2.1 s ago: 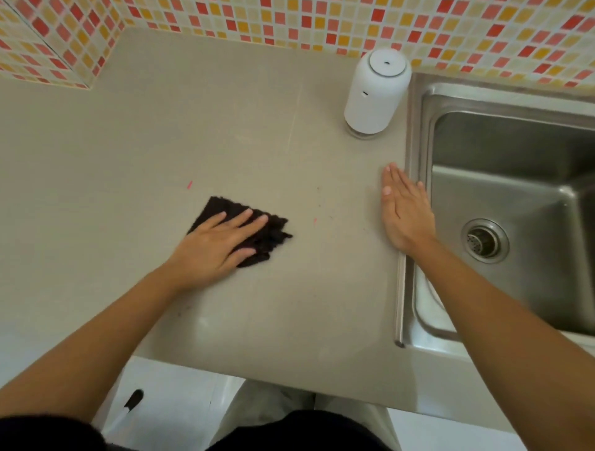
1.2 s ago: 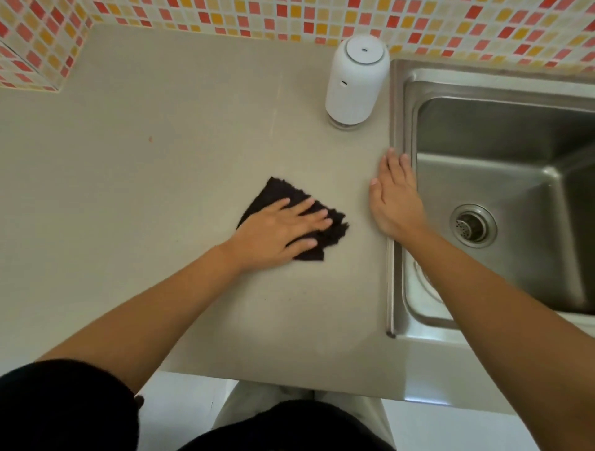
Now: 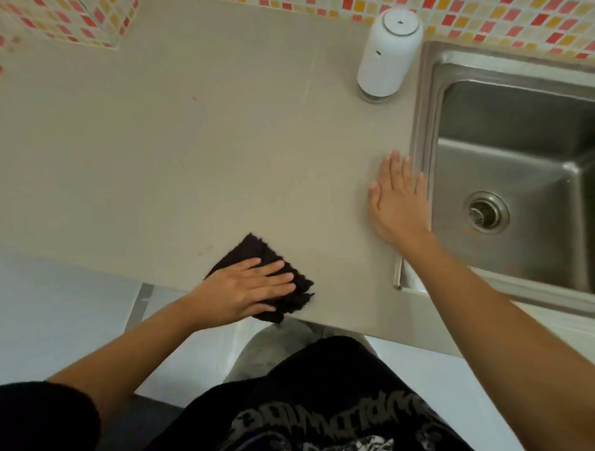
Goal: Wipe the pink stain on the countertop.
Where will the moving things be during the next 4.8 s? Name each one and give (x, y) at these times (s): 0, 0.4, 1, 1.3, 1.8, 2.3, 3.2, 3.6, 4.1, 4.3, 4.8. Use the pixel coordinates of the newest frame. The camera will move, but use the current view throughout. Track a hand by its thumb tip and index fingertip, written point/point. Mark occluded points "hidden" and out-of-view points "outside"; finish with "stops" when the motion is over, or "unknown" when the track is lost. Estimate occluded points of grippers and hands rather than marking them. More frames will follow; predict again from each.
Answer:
black cleaning cloth: (260, 278) (280, 264) (272, 212) (218, 288) (266, 246) (116, 188) (193, 218) (213, 110) (266, 91) (270, 181) (283, 63)
white cylindrical dispenser: (389, 55) (389, 55) (389, 55) (389, 55) (389, 55) (389, 55) (389, 55) (389, 55) (389, 55) (390, 55) (436, 2)
left hand: (269, 294)/(285, 274) (287, 282)/(301, 267) (302, 237)/(310, 221) (223, 315)/(248, 306) (292, 255)/(306, 234) (130, 177)/(122, 161) (194, 208)/(205, 192) (229, 117)/(229, 106) (284, 84)/(284, 72) (281, 189)/(292, 181) (308, 56)/(306, 44)
right hand: (375, 188)/(388, 161) (380, 217)/(394, 191) (381, 217)/(394, 191) (379, 216)/(393, 190) (376, 217)/(393, 190) (376, 216)/(393, 190) (336, 170)/(354, 147) (336, 168)/(353, 146) (359, 101)/(416, 74) (357, 88)/(415, 56) (397, 45)/(451, 4)

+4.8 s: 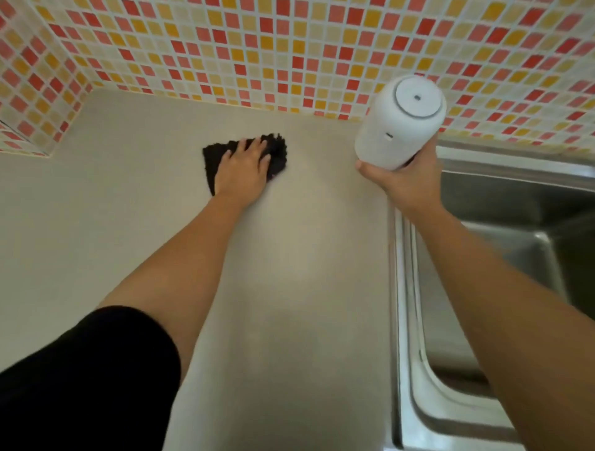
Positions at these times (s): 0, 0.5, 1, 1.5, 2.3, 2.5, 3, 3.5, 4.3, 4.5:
black cleaning cloth: (244, 164) (333, 377) (98, 295) (268, 365) (327, 294) (252, 298) (283, 198) (148, 330) (340, 401) (375, 429)
white cylindrical dispenser: (400, 124) (400, 149) (359, 183) (405, 169) (392, 151) (373, 163) (366, 161) stops
left hand: (270, 157)/(267, 142) (353, 413)/(360, 385) (141, 274)/(137, 250) (288, 383)/(298, 351) (344, 319)/(355, 304) (264, 315)/(280, 295) (312, 208)/(316, 190) (166, 340)/(183, 308) outside/(379, 394) (404, 444)/(402, 412)
right hand: (364, 161)/(413, 119) (365, 195)/(413, 141) (326, 221)/(373, 174) (368, 205)/(420, 160) (360, 185)/(405, 147) (342, 194)/(383, 157) (380, 217)/(402, 184) (387, 264)/(393, 230) (392, 295)/(394, 259) (419, 311)/(408, 281)

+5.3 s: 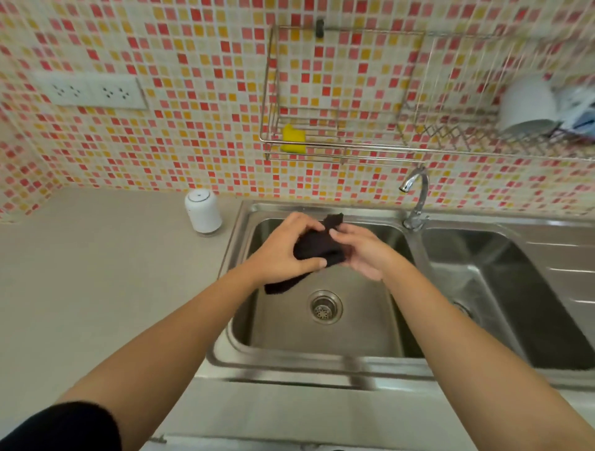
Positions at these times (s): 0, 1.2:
black cleaning cloth: (310, 251) (350, 139)
left hand: (328, 261)/(322, 230) (340, 114)/(333, 107)
right hand: (327, 232)/(320, 230) (378, 127)/(378, 131)

